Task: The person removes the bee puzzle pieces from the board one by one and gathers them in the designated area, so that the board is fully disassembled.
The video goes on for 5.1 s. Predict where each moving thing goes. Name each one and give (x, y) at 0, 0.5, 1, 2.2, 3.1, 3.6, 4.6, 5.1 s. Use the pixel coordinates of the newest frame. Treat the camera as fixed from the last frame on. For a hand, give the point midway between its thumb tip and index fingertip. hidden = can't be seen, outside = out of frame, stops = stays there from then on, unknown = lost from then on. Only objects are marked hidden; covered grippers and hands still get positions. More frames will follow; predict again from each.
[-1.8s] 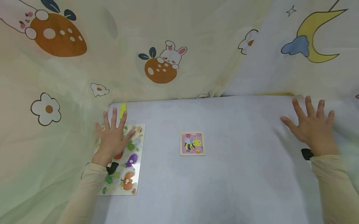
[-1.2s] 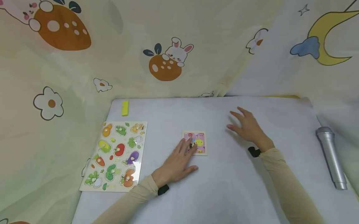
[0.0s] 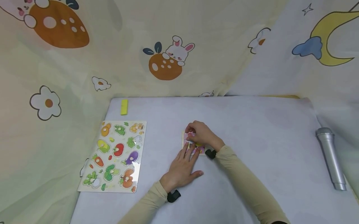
pink corner puzzle piece with red mark: (188, 136) (188, 135) (188, 136) (188, 135) (189, 134) (207, 130) (220, 130) (220, 129)
right hand: (188, 137) (187, 136) (187, 137) (188, 137) (190, 135) (209, 130) (223, 130) (223, 130)

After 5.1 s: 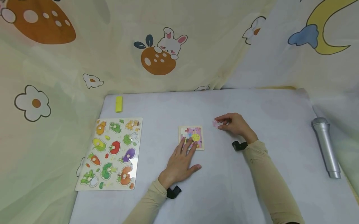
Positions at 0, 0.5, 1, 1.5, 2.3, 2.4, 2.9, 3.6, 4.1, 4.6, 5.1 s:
pink edge puzzle piece: (191, 131) (191, 131) (191, 131) (190, 130) (190, 130) (190, 130) (190, 130) (189, 129) (211, 123) (228, 122) (226, 123)
right hand: (220, 124) (219, 123) (198, 128) (188, 131) (188, 132) (189, 131) (190, 131) (192, 131) (214, 123) (232, 122) (230, 124)

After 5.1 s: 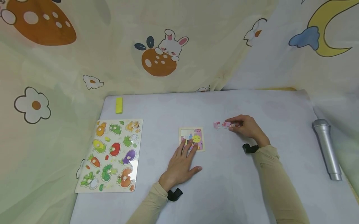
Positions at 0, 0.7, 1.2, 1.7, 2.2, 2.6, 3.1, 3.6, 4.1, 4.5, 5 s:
pink corner puzzle piece with yellow tab: (198, 132) (198, 132) (198, 132) (198, 132) (198, 132) (198, 132) (198, 132) (198, 132) (198, 132) (210, 131) (239, 122)
right hand: (231, 126) (229, 124) (209, 129) (200, 133) (200, 133) (200, 133) (200, 134) (200, 133) (201, 134) (212, 132) (242, 123)

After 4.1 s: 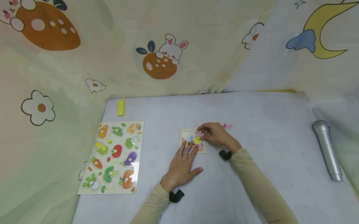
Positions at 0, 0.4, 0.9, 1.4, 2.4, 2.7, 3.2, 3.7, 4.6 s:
pink corner puzzle piece with yellow tab: (199, 134) (210, 132) (239, 124) (241, 126) stops
right hand: (201, 135) (212, 133) (242, 124) (245, 127) (224, 127) (207, 133) (189, 139) (188, 141) (190, 137)

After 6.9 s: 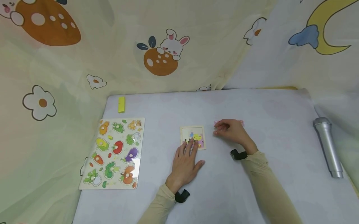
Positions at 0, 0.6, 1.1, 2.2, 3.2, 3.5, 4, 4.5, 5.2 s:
puzzle piece with blue wing and stripes: (192, 136) (192, 136) (192, 137) (192, 136) (190, 137) (189, 138) (193, 132) (213, 127) (231, 132)
right hand: (217, 131) (197, 134) (194, 137) (193, 136) (191, 138) (191, 138) (195, 132) (216, 128) (236, 133)

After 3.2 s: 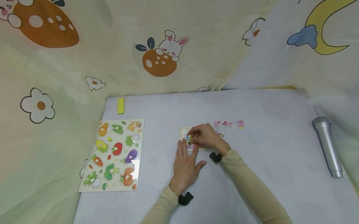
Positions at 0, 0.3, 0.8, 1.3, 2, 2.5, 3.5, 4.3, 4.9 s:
puzzle piece with blue wing and stripes: (190, 138) (189, 139) (193, 133) (212, 127) (230, 132) (231, 133) hidden (231, 133) (231, 133)
right hand: (191, 139) (191, 139) (195, 133) (215, 128) (236, 134) (235, 135) (206, 137) (203, 139) (202, 139)

